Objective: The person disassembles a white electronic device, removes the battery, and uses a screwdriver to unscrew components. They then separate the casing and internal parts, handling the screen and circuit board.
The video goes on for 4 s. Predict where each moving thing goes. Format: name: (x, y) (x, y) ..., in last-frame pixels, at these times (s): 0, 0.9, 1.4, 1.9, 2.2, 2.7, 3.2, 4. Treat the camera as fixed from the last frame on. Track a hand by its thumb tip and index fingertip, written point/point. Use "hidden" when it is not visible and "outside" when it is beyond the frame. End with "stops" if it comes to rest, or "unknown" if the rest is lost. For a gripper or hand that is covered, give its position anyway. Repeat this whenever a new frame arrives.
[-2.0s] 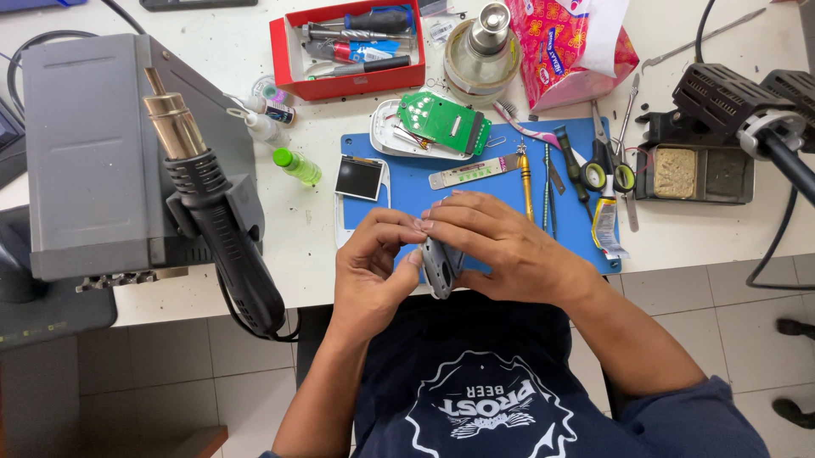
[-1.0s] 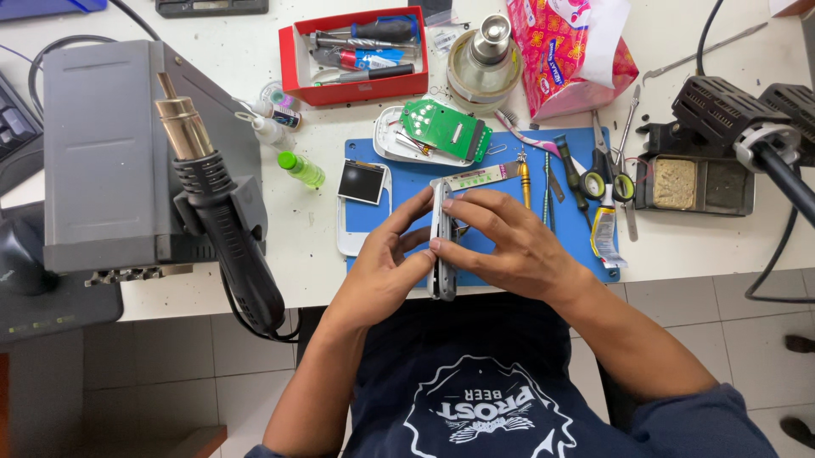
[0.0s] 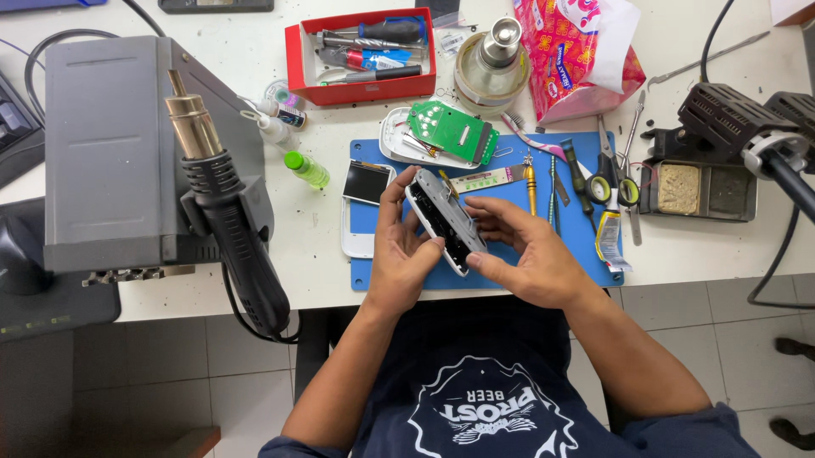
grey plastic back casing: (448, 219) (470, 208) stops
white front casing: (429, 233) (427, 234) (419, 229) stops
left hand: (442, 246)/(416, 172) (420, 228)/(405, 182) (419, 217)/(400, 177) (423, 215)/(410, 169) (422, 213)/(408, 170) (422, 213)/(409, 171) (427, 218)/(406, 174) (435, 220)/(420, 176)
right hand: (468, 260)/(468, 200) (500, 235)/(470, 201) (494, 245)/(478, 195) (457, 235)/(460, 229) (453, 235)/(456, 234) (455, 236)/(458, 235) (449, 237)/(458, 235) (455, 232)/(462, 236)

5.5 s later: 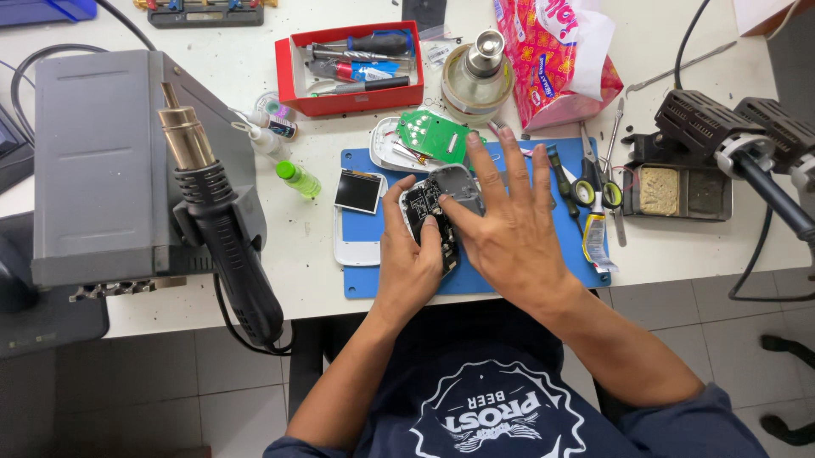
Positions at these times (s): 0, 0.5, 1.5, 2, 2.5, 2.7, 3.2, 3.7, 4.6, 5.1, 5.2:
grey plastic back casing: (461, 191) (461, 189) (476, 193) (497, 198) (485, 206) (472, 205) (469, 212) (522, 171) (501, 174) (437, 227) (444, 235)
black circuit board with screen: (430, 223) (423, 220) (424, 225) (406, 222) (416, 229) (422, 228) (424, 231) (451, 226) (469, 226) (489, 227) (489, 227)
white front casing: (418, 228) (418, 225) (417, 231) (399, 228) (407, 232) (411, 232) (412, 234) (438, 232) (462, 234) (474, 260) (474, 260)
left hand: (426, 221)/(416, 182) (426, 219)/(415, 181) (420, 223)/(405, 178) (408, 221)/(380, 174) (416, 226)/(391, 181) (414, 221)/(392, 173) (411, 221)/(391, 176) (446, 227)/(410, 200) (471, 223)/(429, 182) (452, 256)/(425, 174) (444, 261)/(433, 184)
right hand: (453, 213)/(439, 198) (442, 212)/(451, 211) (458, 206)/(457, 202) (505, 181)/(500, 168) (491, 191)/(496, 148) (484, 199)/(502, 146) (473, 216)/(482, 153) (525, 176)/(568, 109) (505, 185)/(552, 135) (481, 243)/(485, 183) (481, 226)/(464, 190)

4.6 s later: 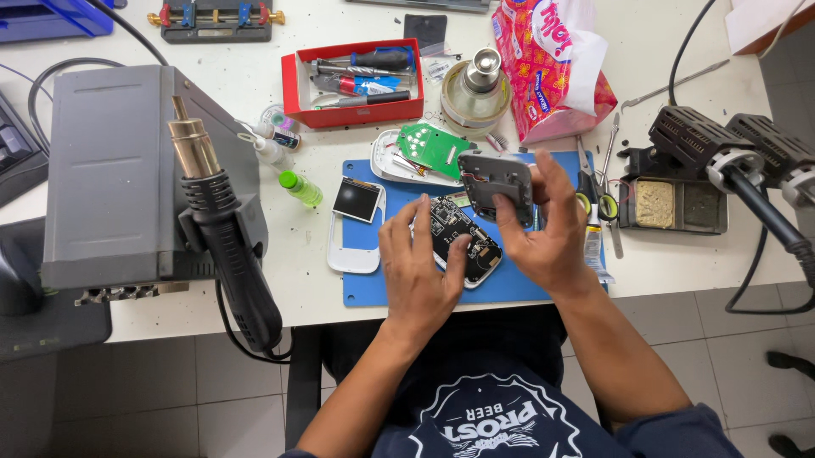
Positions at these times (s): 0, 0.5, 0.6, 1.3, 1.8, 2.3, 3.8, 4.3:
grey plastic back casing: (497, 190) (434, 240) (441, 249) (423, 239) (436, 232) (440, 230) (456, 212) (437, 204)
white front casing: (458, 248) (466, 275) stops
yellow-edged battery: hidden (451, 224) (463, 230) (505, 213) (506, 191) (490, 181) stops
left hand: (468, 237)/(427, 196) (448, 269)/(424, 189) (441, 274)/(431, 198) (412, 258)/(423, 192) (444, 255)/(411, 195) (450, 254)/(417, 194) (429, 221)/(423, 191) (412, 217)/(406, 192)
right hand: (501, 201)/(546, 154) (476, 257)/(479, 199) (477, 240)/(460, 205) (513, 231)/(513, 213) (501, 198)/(517, 192) (476, 194)/(500, 189) (493, 196)/(469, 190) (485, 220)/(472, 212)

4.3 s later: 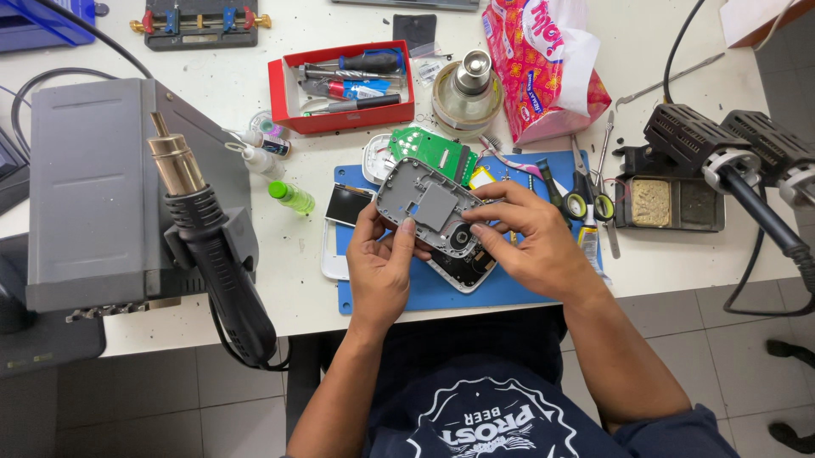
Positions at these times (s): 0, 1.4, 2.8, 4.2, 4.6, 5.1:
grey plastic back casing: (430, 209) (418, 217) (501, 177) (508, 166) stops
black circuit board with screen: (458, 261) (458, 261) (462, 239) (452, 240) (440, 235) (454, 206)
white front casing: (456, 279) (456, 279) (456, 255) (446, 259) (434, 256) (436, 216)
left hand: (406, 222)/(399, 197) (424, 221)/(433, 232) (443, 230)/(434, 205) (443, 278)/(415, 217) (442, 269)/(388, 204) (440, 243)/(386, 199)
right hand: (480, 225)/(466, 216) (467, 215)/(464, 224) (486, 221)/(531, 179) (455, 270)/(470, 226) (452, 255)/(462, 227) (470, 215)/(489, 220)

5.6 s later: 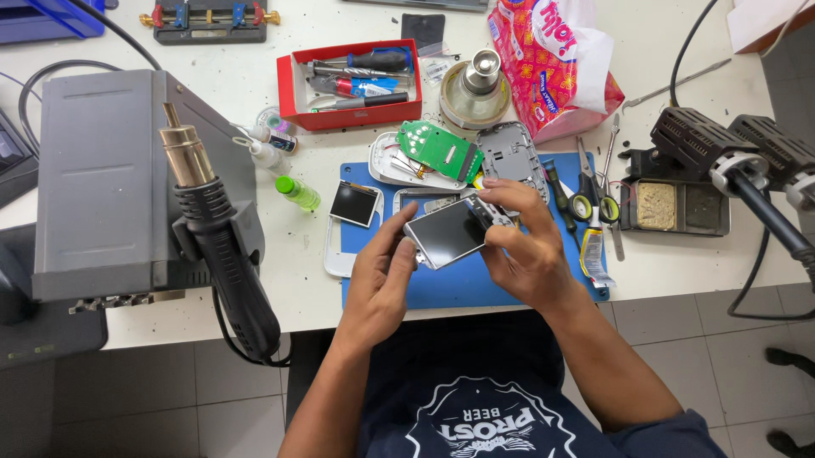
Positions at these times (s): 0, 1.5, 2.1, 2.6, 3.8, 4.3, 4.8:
black circuit board with screen: (456, 229) (404, 221) (410, 224) (424, 225) (436, 219) (413, 208) (405, 210)
gold precision screwdriver: (516, 231) (516, 231) (516, 231) (517, 222) (521, 241) (458, 264) (453, 256)
left hand: (404, 244)/(416, 209) (410, 260)/(370, 207) (417, 262)/(376, 212) (431, 262)/(393, 212) (440, 253)/(405, 200) (418, 242)/(376, 199) (414, 244)/(370, 202)
right hand: (473, 222)/(487, 243) (445, 266)/(444, 265) (451, 259)/(455, 258) (502, 244)/(501, 243) (529, 240)/(528, 240) (475, 287)/(475, 295) (464, 273)/(468, 278)

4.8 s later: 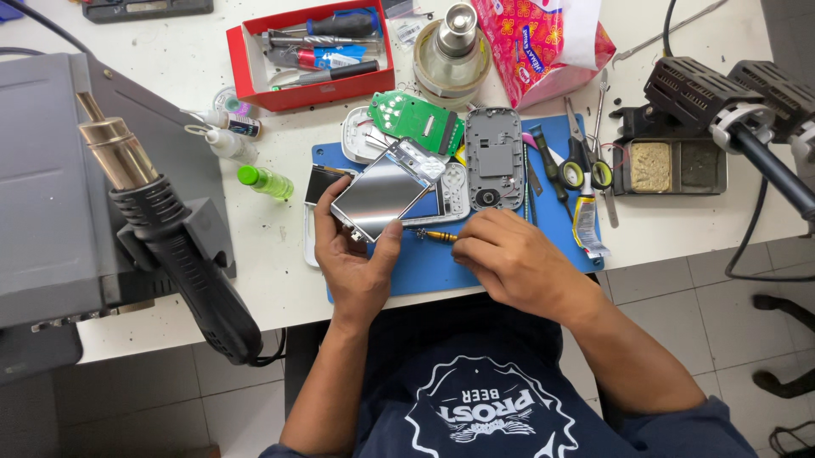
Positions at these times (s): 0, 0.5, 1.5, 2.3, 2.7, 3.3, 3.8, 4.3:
black circuit board with screen: (387, 191) (382, 195) (434, 198) (471, 236) (455, 248) (456, 254) (458, 239) (446, 227)
gold precision screwdriver: (442, 237) (470, 228) (528, 211) (552, 192) stops
left hand: (399, 228)/(348, 185) (396, 231)/(344, 189) (441, 236)/(392, 182) (464, 274)/(445, 197) (450, 286)/(432, 210) (457, 298)/(434, 218) (456, 269)/(434, 200) (424, 239)/(416, 195)
right hand: (455, 253)/(459, 258) (420, 235)/(418, 235) (514, 220)/(522, 208) (468, 278)/(469, 205) (454, 280)/(442, 226) (458, 290)/(444, 233) (463, 276)/(446, 218) (475, 258)/(458, 195)

